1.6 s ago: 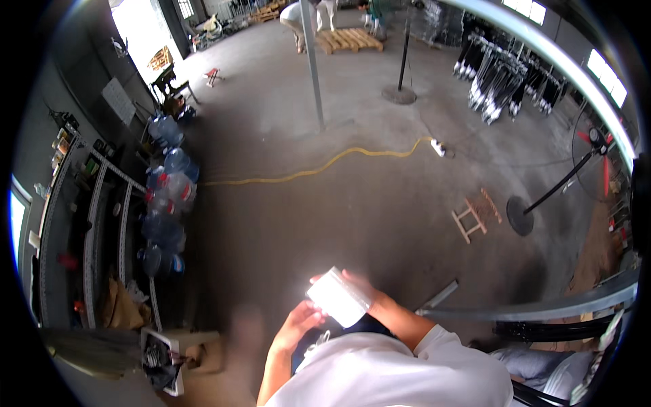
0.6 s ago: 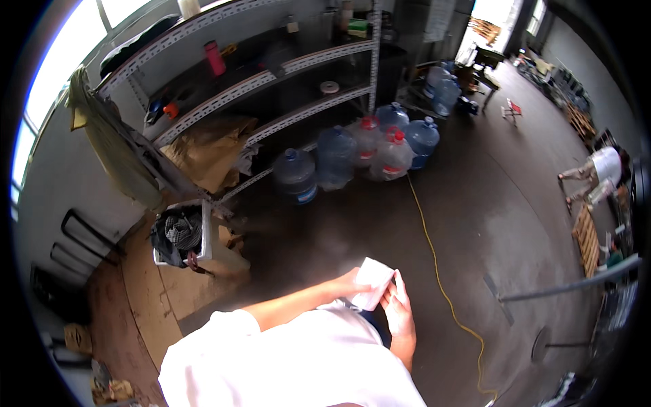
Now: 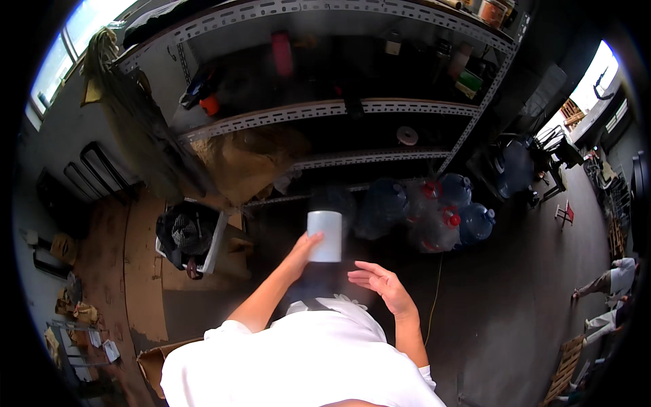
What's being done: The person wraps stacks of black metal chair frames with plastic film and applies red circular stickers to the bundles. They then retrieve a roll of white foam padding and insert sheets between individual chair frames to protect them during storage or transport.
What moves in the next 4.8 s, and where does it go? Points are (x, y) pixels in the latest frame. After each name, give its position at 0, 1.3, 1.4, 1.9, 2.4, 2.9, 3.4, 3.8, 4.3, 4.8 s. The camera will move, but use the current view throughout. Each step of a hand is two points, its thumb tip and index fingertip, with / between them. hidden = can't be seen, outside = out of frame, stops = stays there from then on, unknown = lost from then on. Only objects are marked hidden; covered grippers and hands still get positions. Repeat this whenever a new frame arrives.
roll of clear plastic film: (324, 236) (256, 90) stops
white foam padding sheet: hidden hidden hidden hidden hidden hidden (183, 369) (183, 369) (182, 373) (184, 396)
left hand: (322, 232)/(326, 230) (351, 196)/(354, 192) (351, 259)/(362, 256) (367, 368)/(376, 373) (366, 405)/outside outside outside (195, 383)/(195, 382) (189, 384)/(190, 382) (186, 404)/(190, 398)
right hand: (370, 279)/(359, 264) (360, 226)/(356, 219) (382, 269)/(380, 258) outside outside (255, 406)/(256, 406) (190, 372)/(191, 369) (185, 363)/(185, 361) (175, 365)/(178, 365) (164, 372)/(166, 378)

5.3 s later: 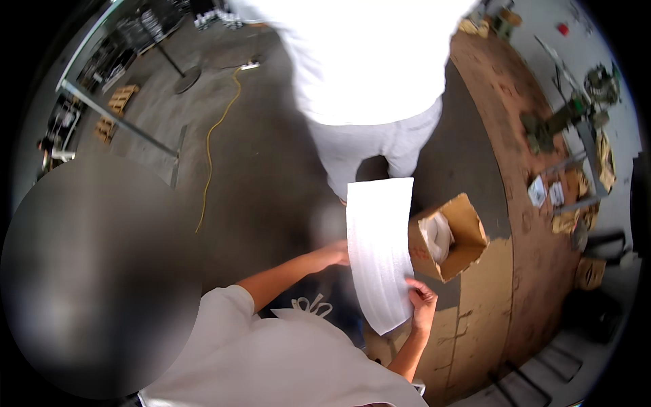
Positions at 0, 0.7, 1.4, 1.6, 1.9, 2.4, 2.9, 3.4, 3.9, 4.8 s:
white foam padding sheet: (379, 252) (223, 250) (235, 240) (239, 245) (222, 231) (241, 234) (207, 233) (200, 357) (189, 400) outside
left hand: (362, 248)/(367, 245) (204, 275)/(212, 252) (212, 248)/(228, 241) (216, 255)/(232, 249) (213, 250)/(225, 239) (221, 244)/(239, 236) (188, 255)/(201, 245) (198, 371)/(200, 363) outside outside
right hand: (408, 293)/(407, 281) (272, 266)/(257, 256) (112, 404)/(95, 394) outside/(101, 405) (109, 361)/(94, 353) (227, 276)/(221, 248) (212, 237)/(214, 216) (198, 352)/(197, 347) (187, 397)/(186, 397) outside

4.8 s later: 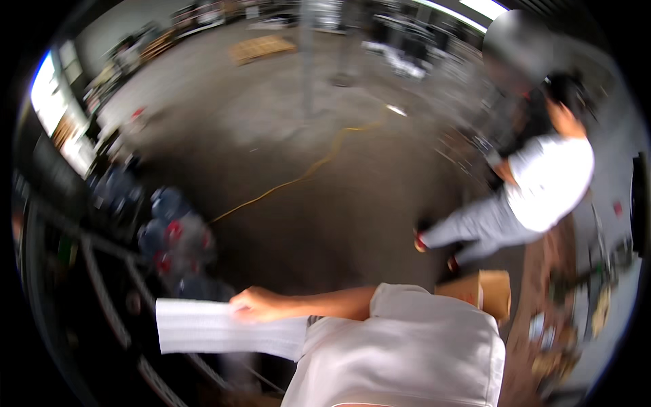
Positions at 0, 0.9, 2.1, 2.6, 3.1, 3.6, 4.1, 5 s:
roll of clear plastic film: (237, 368) (389, 228) (361, 135) (401, 121) (424, 115) (428, 93) (462, 105) hidden
white foam padding sheet: (232, 328) (427, 214) (425, 141) (432, 148) (437, 138) (459, 118) (475, 108) (489, 104)
left hand: outside (400, 233)/(392, 206) (368, 130)/(363, 117) (403, 121)/(401, 114) (424, 116)/(422, 113) (432, 92)/(428, 89) (467, 100)/(466, 102) (485, 103)/(484, 109)
right hand: (238, 314)/(240, 314) (433, 225)/(428, 225) (431, 148)/(430, 148) (433, 152)/(431, 151) (443, 141)/(439, 140) (455, 113)/(453, 113) (475, 106)/(473, 107) (484, 100)/(484, 102)

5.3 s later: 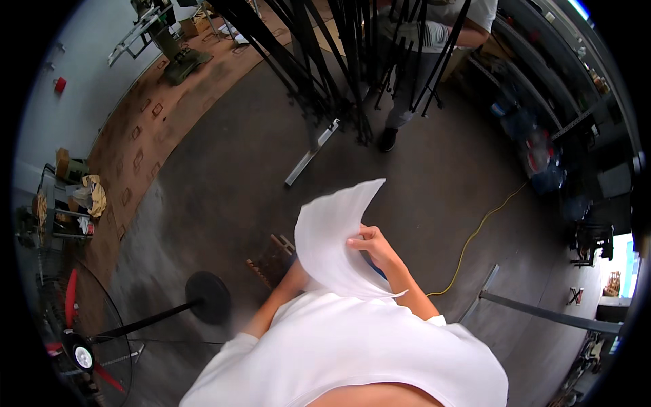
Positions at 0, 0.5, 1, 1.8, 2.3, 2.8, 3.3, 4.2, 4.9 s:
roll of clear plastic film: hidden hidden (307, 167) (291, 192) (295, 171) (288, 177) (287, 178) (316, 180) (305, 174)
white foam padding sheet: (334, 242) (367, 199) (335, 163) (335, 183) (324, 169) (318, 170) (317, 171) (348, 156) (335, 140)
bunch of black metal chair frames: hidden hidden hidden hidden (346, 15) (346, 15) outside outside outside
left hand: (321, 245)/(321, 241) (356, 186)/(359, 198) (296, 154)/(303, 157) (288, 172)/(297, 176) (298, 79)/(302, 59) (300, 27)/outside outside outside outside
right hand: (349, 244)/(344, 240) (380, 217)/(376, 210) (337, 186)/(337, 178) (321, 217)/(331, 211) (319, 196)/(335, 181) (319, 200)/(332, 181) (318, 201)/(328, 180) (360, 183)/(360, 159) (352, 164)/(345, 142)

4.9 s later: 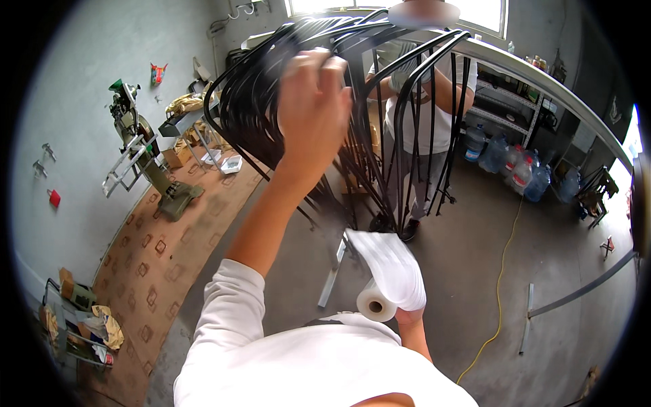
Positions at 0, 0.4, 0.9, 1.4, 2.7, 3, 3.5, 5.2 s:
roll of clear plastic film: (377, 301) (383, 304) (392, 296) (398, 292) (361, 99) (366, 85) (365, 103) hidden
white foam padding sheet: (393, 265) (398, 271) (405, 258) (416, 250) (425, 65) (420, 47) (427, 68) (412, 205)
bunch of black metal chair frames: (320, 86) (335, 86) (327, 92) (367, 117) (323, 109) (331, 124) (326, 123) (345, 142)
left hand: (344, 83)/(333, 61) (331, 62)/(338, 42) (320, 103)/(308, 88) (389, 107)/(380, 80) (305, 93)/(286, 91) (308, 78)/(285, 82) (316, 122)/(313, 117) (400, 213)/(404, 198)
right hand: (415, 279)/(401, 263) (420, 282)/(411, 264) (430, 277)/(417, 258) (442, 254)/(430, 233) (382, 76)/(362, 58) (372, 60)/(350, 51) (387, 73)/(376, 69) (469, 232)/(460, 213)

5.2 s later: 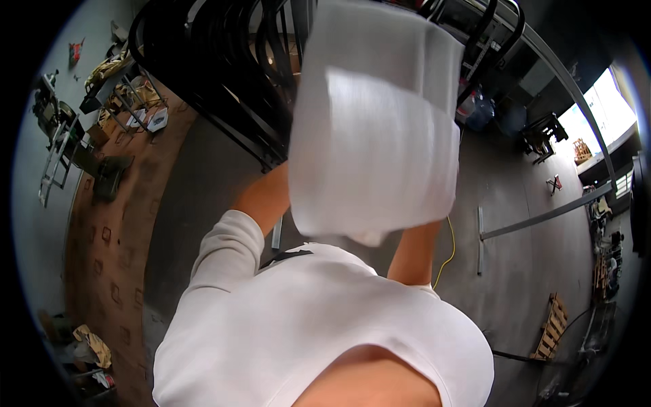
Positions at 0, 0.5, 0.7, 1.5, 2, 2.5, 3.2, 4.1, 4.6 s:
roll of clear plastic film: hidden (349, 109) (343, 116) hidden hidden hidden hidden (474, 231) (543, 148)
white foam padding sheet: (374, 132) (366, 64) (359, 68) (309, 135) (319, 140) (327, 142) (332, 128) (507, 214) (578, 126)
bunch of black metal chair frames: (280, 71) (309, 105) (307, 106) (318, 107) (288, 119) (318, 114) (310, 119) (493, 77) (507, 118)
left hand: (351, 141)/(354, 125) (319, 156)/(318, 156) (319, 158)/(316, 159) (322, 172)/(320, 168) (339, 175)/(338, 172) (352, 184)/(352, 182) (325, 179)/(322, 178) (523, 123)/(491, 35) (540, 97)/(523, 96)
right hand: (441, 160)/(430, 141) (387, 86)/(386, 84) (377, 89)/(373, 88) (319, 154)/(318, 158) (329, 154)/(325, 156) (335, 161)/(332, 163) (341, 154)/(337, 150) (498, 230)/(498, 206) (549, 142)/(539, 112)

